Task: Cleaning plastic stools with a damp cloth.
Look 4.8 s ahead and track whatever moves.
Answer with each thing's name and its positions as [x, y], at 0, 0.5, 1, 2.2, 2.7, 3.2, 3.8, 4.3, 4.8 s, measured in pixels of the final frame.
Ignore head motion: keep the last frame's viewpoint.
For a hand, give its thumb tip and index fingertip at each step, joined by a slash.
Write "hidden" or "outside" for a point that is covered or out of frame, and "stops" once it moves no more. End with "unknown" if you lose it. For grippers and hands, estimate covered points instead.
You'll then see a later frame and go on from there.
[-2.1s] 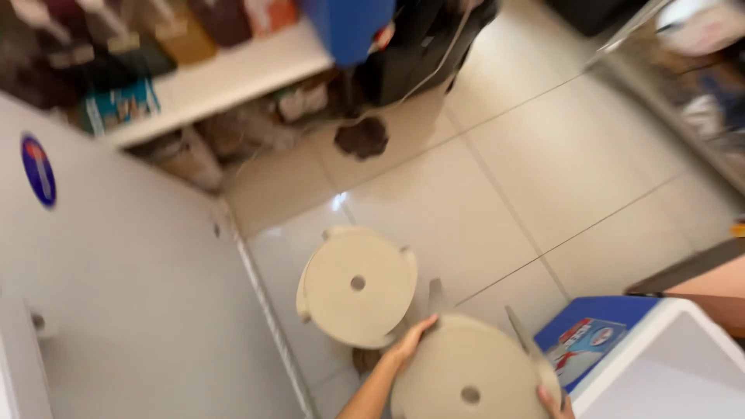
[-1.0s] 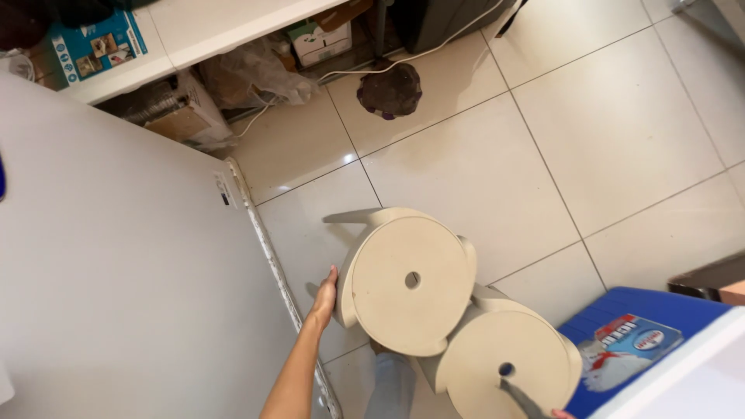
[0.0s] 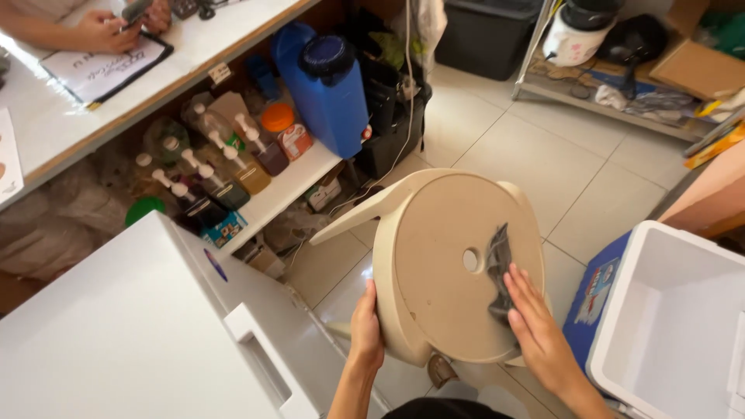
beige plastic stool: [448, 263] [706, 370] outside outside outside outside outside outside outside
small gray cleaning cloth: [501, 274] outside outside outside outside outside outside outside outside
left hand: [366, 282]/[395, 277] [574, 354]/[605, 353] outside unknown
right hand: [512, 313]/[506, 276] outside outside outside outside outside outside outside outside

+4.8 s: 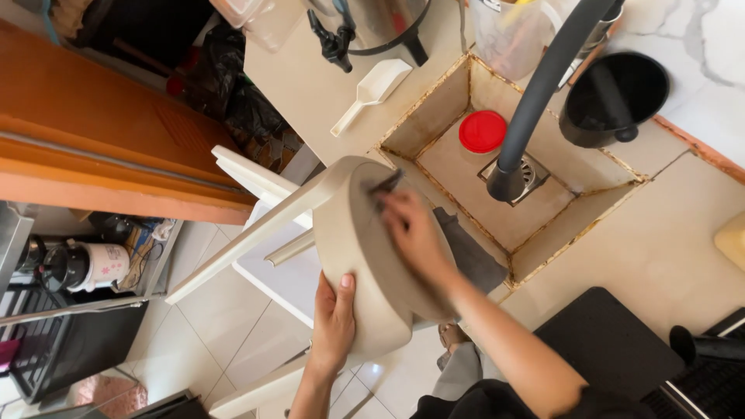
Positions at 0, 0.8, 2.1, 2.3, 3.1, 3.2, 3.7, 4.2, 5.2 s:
beige plastic stool: [355, 258] [364, 263] [340, 317] [310, 388] outside outside outside outside outside
small gray cleaning cloth: [388, 193] [425, 270] [482, 223] [467, 224] outside outside outside outside outside
left hand: [346, 274]/[354, 257] [354, 281]/[358, 261] [267, 409]/[283, 382] outside outside outside outside outside outside
right hand: [388, 215]/[383, 199] [433, 296]/[428, 279] [496, 203]/[470, 202] [485, 222]/[474, 216] outside outside outside outside outside

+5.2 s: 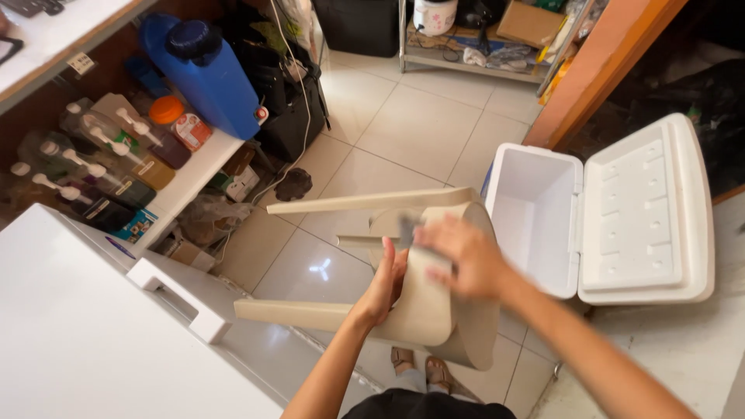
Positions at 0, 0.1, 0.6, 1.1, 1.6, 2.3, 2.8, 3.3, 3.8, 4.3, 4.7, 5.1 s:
beige plastic stool: [431, 279] [429, 267] [428, 253] [430, 286] [431, 295] [452, 300] [469, 283] [450, 313] [445, 318] [445, 320] [460, 317] [447, 319]
small gray cleaning cloth: [417, 236] [406, 253] [458, 296] [437, 248] [426, 225] [542, 254] [495, 235] [449, 216] [467, 269] [439, 284] [426, 291] [443, 259]
left hand: [387, 241]/[430, 244] [380, 240]/[415, 249] [358, 231]/[402, 224] [385, 255]/[409, 254] [384, 266]/[419, 260] [349, 282]/[407, 282] [373, 252]/[430, 263] [434, 296]/[458, 282] [431, 332]/[444, 291] [425, 328]/[442, 299] [426, 319]/[448, 306] [417, 319]/[440, 295]
right hand: [427, 270]/[417, 240] [407, 331]/[412, 273] [469, 321]/[458, 307] [441, 239]/[424, 244] [448, 223]/[437, 227] [477, 192]/[463, 223] [434, 232]/[465, 250] [451, 220]/[449, 223] [480, 257]/[459, 255] [476, 297]/[458, 285] [456, 313]/[442, 307] [465, 270]/[452, 264]

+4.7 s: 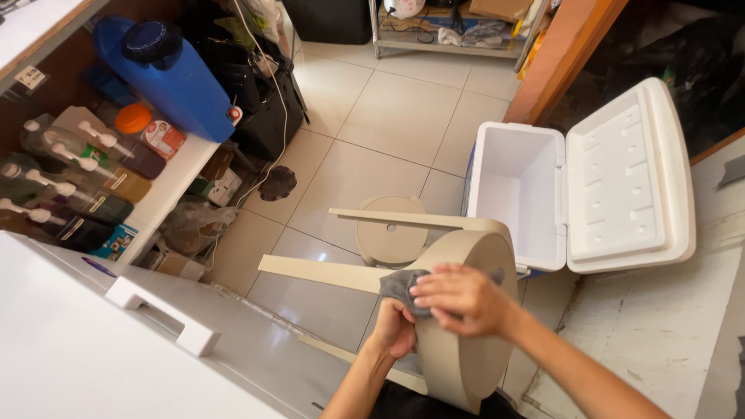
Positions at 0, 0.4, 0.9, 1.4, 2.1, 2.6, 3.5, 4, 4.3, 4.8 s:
beige plastic stool: [442, 308] [430, 312] [422, 305] [426, 305] [427, 303] [423, 309] [426, 301] [424, 293] [414, 302] [442, 293]
small gray cleaning cloth: [404, 289] [417, 254] [497, 262] [430, 285] [417, 263] [378, 276] [477, 254] [356, 269] [419, 268] [516, 211]
left hand: [409, 315]/[430, 299] [400, 316]/[421, 288] [395, 310]/[411, 288] [392, 314]/[410, 293] [389, 318]/[409, 292] [402, 323]/[416, 290] [425, 332]/[437, 301] [407, 322]/[429, 303] [388, 307]/[416, 289] [358, 289]/[405, 281]
right hand: [435, 306]/[421, 302] [440, 262]/[427, 258] [514, 224]/[524, 209] [443, 335]/[428, 304] [426, 285]/[414, 251] [403, 299]/[385, 278] [428, 234]/[422, 248] [368, 342]/[363, 282] [431, 260]/[411, 262] [491, 178]/[465, 205]

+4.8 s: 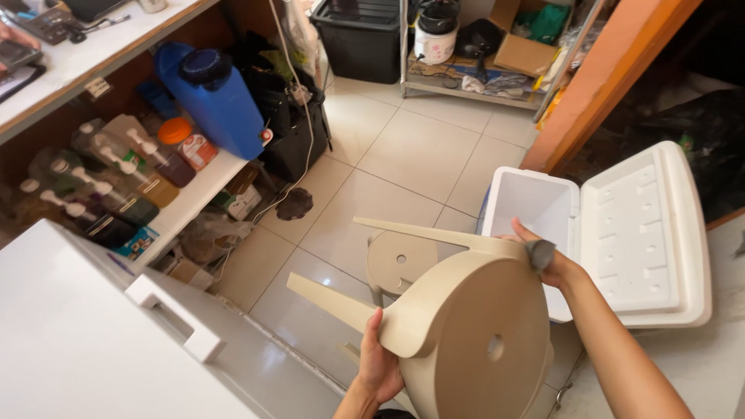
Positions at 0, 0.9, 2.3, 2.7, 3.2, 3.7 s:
beige plastic stool: [460, 326] [453, 280] [432, 332] [434, 339] [426, 336] [417, 320]
small gray cleaning cloth: [539, 254] hidden [378, 298] [434, 313] [419, 297] [385, 288]
left hand: [379, 310]/[425, 308] [451, 294]/[458, 282] [439, 359]/[442, 332] [458, 370]/[457, 340] [434, 366]/[433, 329] [384, 296]/[420, 304]
right hand: [516, 219]/[488, 243] [459, 263]/[475, 264] [409, 342]/[386, 307] [484, 322]/[454, 315] [412, 345]/[411, 299] [404, 319]/[387, 296]

